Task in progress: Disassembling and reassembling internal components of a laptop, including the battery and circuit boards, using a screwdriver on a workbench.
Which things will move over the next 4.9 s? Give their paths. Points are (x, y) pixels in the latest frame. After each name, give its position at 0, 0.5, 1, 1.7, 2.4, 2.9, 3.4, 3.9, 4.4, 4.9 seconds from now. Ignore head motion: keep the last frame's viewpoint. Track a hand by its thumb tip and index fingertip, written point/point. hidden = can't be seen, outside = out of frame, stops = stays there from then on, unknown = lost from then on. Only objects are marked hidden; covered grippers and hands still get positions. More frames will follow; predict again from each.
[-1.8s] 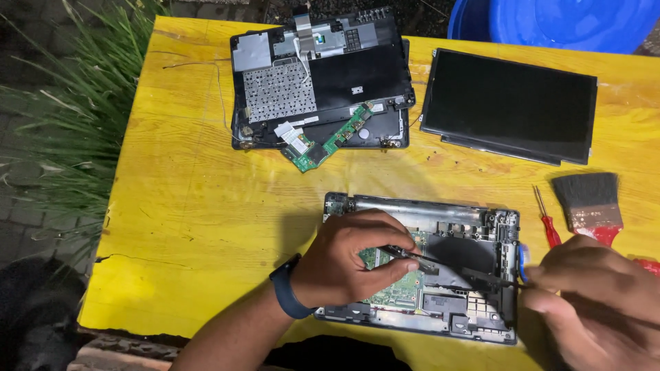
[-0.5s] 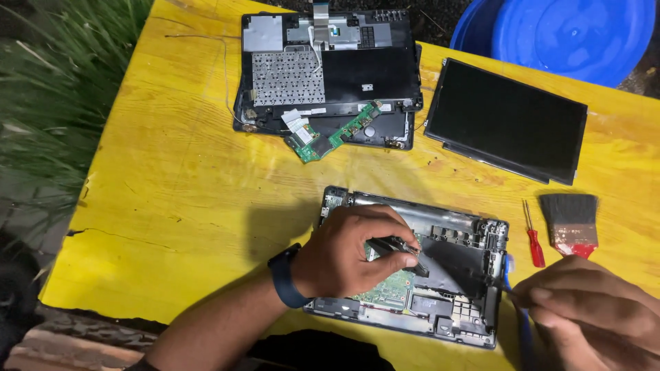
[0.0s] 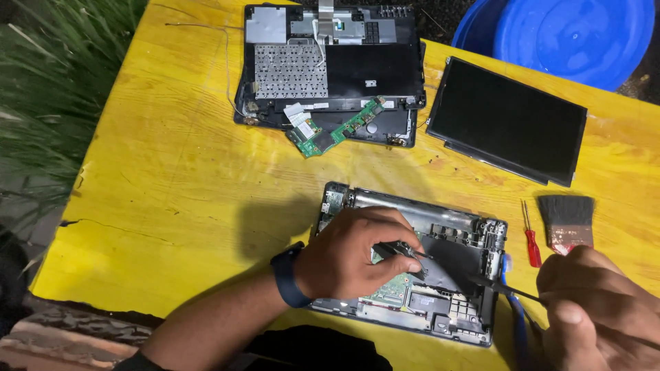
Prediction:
black 2.5-inch drive in metal bracket: (397, 257) (394, 253) (393, 252) (393, 247) (417, 249) (432, 255) (403, 214) (399, 205) (403, 206) (414, 214)
long screwdriver with translucent red handle: (567, 309) (575, 292) (565, 299) (579, 264) (599, 272) outside outside (606, 181) (604, 181) (641, 195)
left hand: (419, 263)/(418, 252) (417, 264)/(417, 251) (419, 261)/(417, 249) (418, 251)/(414, 243) (417, 242)/(415, 239) (423, 255)/(420, 248) (398, 213)/(398, 207) (394, 202)/(393, 196) (394, 202)/(398, 187) (397, 200)/(416, 177)
right hand: (559, 298)/(542, 305) (559, 282)/(540, 287) (563, 303)/(544, 301) (565, 256)/(550, 248) (582, 260)/(586, 258) (644, 283)/(622, 261) (651, 215)/(630, 231) (557, 179)/(559, 186) (555, 177)/(554, 193) (572, 182)/(569, 202)

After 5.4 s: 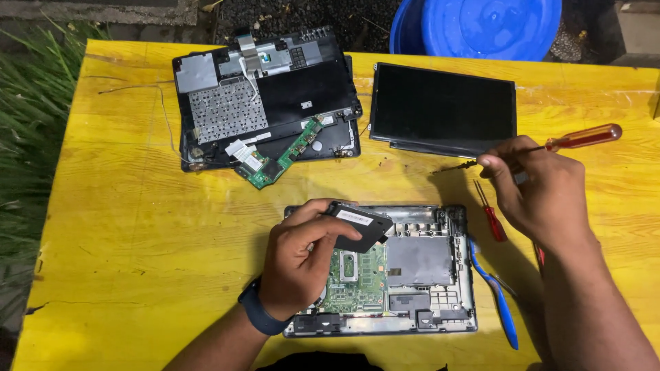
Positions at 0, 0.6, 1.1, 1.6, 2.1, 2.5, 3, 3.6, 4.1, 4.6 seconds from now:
black 2.5-inch drive in metal bracket: (356, 227) (357, 232) (363, 248) (363, 244) (365, 240) (361, 241) (359, 234) (365, 244) (376, 252) (377, 254)
long screwdriver with translucent red handle: (531, 150) (556, 183) (522, 277) (518, 283) (523, 294) (519, 302) (525, 290) (565, 286) (572, 303) (565, 299)
left hand: (338, 228)/(356, 240) (346, 228)/(361, 216) (379, 256)/(375, 235) (372, 260)/(373, 249) (374, 262)/(371, 250) (375, 258)/(373, 247) (378, 263)/(371, 241) (365, 251)/(366, 235) (368, 263)/(369, 255) (369, 265)/(369, 258)
right hand: (484, 159)/(495, 169) (503, 179)/(507, 183) (511, 275)/(499, 256) (520, 285)/(498, 273) (507, 292)/(489, 282) (488, 302)/(479, 277) (509, 291)/(495, 273) (517, 298)/(572, 297) (581, 304)/(559, 296) (575, 305)/(543, 282)

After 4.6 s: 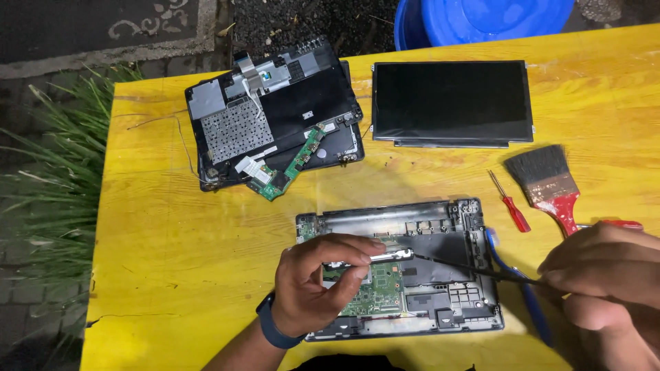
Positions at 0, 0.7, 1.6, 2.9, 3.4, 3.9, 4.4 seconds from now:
black 2.5-inch drive in metal bracket: (373, 257) (377, 260) (377, 258) (371, 256) (370, 256) (363, 251) (364, 242)
long screwdriver with translucent red handle: (572, 292) (565, 292) (564, 283) (562, 282) (558, 282) (551, 263) (546, 232)
left hand: (366, 268)/(366, 261) (367, 272)/(371, 268) (369, 270)/(375, 267) (366, 264)/(372, 259) (364, 262)/(371, 259) (358, 256)/(364, 256) (354, 252)/(366, 251)
right hand: (581, 298)/(550, 274) (547, 300)/(526, 287) (528, 295)/(527, 273) (545, 287)/(534, 268) (557, 303)/(522, 291) (532, 261)/(527, 259) (518, 223)/(520, 224)

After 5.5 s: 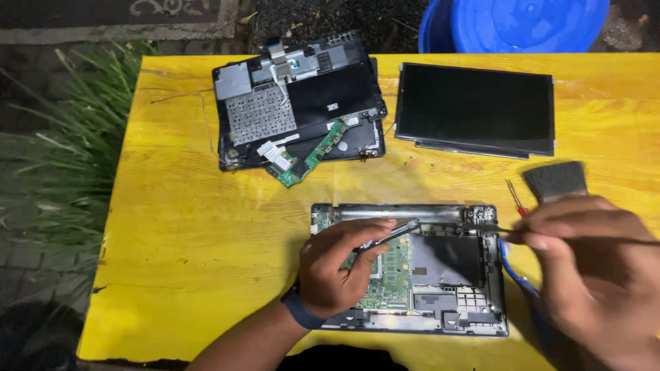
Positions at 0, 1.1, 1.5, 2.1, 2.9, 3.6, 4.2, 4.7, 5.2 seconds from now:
black 2.5-inch drive in metal bracket: (379, 238) (389, 256) (405, 277) (388, 255) (380, 215) (387, 235) (390, 235) (393, 246) (427, 238)
long screwdriver with translucent red handle: (577, 238) (540, 270) (547, 281) (555, 263) (585, 219) (575, 273) (541, 228) (461, 237) (504, 230)
left hand: (384, 244)/(386, 232) (398, 262)/(397, 247) (406, 276)/(405, 268) (387, 255)/(392, 247) (361, 210)/(367, 190) (373, 223)/(378, 210) (375, 223)/(372, 214) (382, 240)/(375, 226) (387, 242)/(388, 213)
right hand: (539, 227)/(540, 229) (520, 262)/(516, 268) (524, 281)/(524, 283) (518, 257)/(530, 255) (573, 213)/(587, 212) (516, 241)/(523, 236) (550, 240)/(499, 205) (425, 261)/(427, 219) (462, 240)/(467, 211)

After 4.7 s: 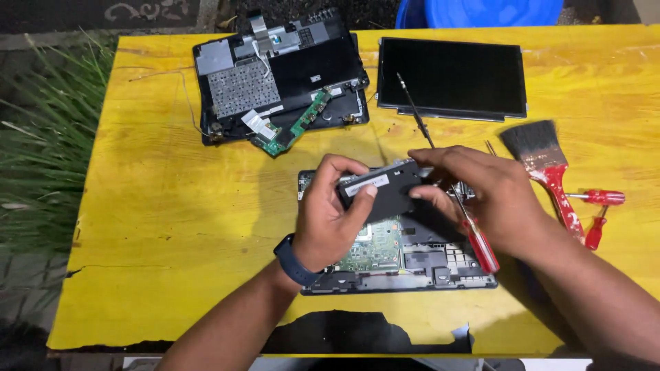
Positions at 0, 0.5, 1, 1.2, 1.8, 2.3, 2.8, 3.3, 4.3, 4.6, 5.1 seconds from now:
black 2.5-inch drive in metal bracket: (382, 192) (415, 185) (442, 218) (440, 221) (437, 220) (436, 221) (433, 219) (433, 220) (437, 220) (439, 218) (435, 213)
long screwdriver with translucent red handle: (448, 175) (488, 168) (500, 214) (494, 214) (490, 212) (485, 214) (483, 212) (482, 216) (517, 209) (549, 206) (583, 218)
left hand: (371, 187)/(363, 174) (375, 192)/(375, 163) (388, 219)/(417, 191) (386, 221)/(413, 190) (380, 216)/(388, 198) (381, 218)/(388, 198) (382, 218)/(387, 200) (384, 222)/(387, 199) (414, 264)/(422, 224) (428, 275)/(436, 232) (460, 280)/(466, 228)
right hand: (414, 204)/(414, 161) (449, 184)/(452, 155) (477, 218)/(482, 192) (472, 222)/(474, 196) (466, 219)/(473, 197) (463, 220)/(469, 203) (467, 218)/(466, 204) (466, 223)/(464, 205) (503, 205)/(498, 187) (538, 194)/(526, 180) (553, 210)/(537, 189)

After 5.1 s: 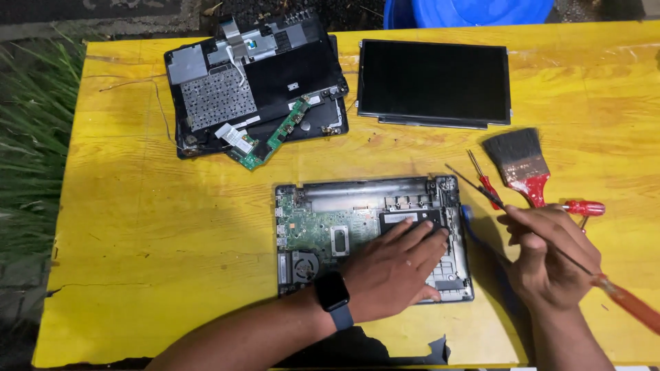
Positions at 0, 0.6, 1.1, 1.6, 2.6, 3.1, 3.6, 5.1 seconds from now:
long screwdriver with translucent red handle: (552, 245) (541, 219) (533, 217) (539, 218) (538, 212) (535, 205) (548, 211) (538, 206)
left hand: (436, 297)/(443, 243) (431, 291)/(438, 240) (422, 264)/(432, 242) (418, 272)/(431, 244) (394, 312)/(369, 311) (387, 334)/(365, 323) (378, 322)/(362, 316) (371, 322)/(359, 325)
right hand: (523, 236)/(510, 211) (538, 213)/(521, 201) (539, 218)/(519, 207) (542, 217)/(522, 207) (558, 223)/(534, 207) (509, 230)/(531, 200) (520, 247)/(546, 209) (557, 218)/(530, 203)

